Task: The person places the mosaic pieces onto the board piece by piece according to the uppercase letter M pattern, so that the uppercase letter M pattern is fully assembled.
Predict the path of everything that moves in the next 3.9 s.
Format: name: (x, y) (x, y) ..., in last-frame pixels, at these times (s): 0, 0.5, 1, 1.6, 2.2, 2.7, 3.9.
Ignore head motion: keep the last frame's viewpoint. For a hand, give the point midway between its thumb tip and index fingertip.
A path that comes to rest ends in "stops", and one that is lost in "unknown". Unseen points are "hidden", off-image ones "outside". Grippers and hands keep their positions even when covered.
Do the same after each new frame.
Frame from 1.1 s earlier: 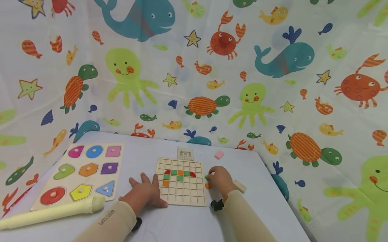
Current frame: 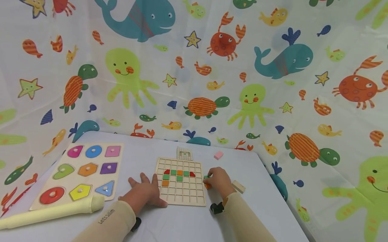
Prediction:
green square mosaic tile: (206, 177) (203, 177) (190, 178) stops
right hand: (202, 181) (199, 180) (191, 178) (187, 181) (189, 183) (192, 181) (204, 190)

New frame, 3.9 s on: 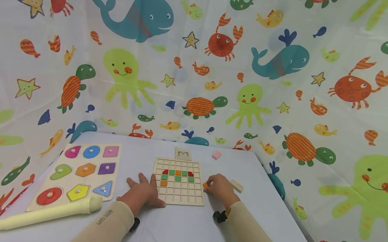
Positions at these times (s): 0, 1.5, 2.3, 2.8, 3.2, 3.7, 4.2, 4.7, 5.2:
orange square mosaic tile: (206, 186) (207, 185) (201, 184) (197, 184) (193, 184) (191, 184) stops
right hand: (202, 189) (203, 190) (197, 188) (193, 189) (189, 189) stops

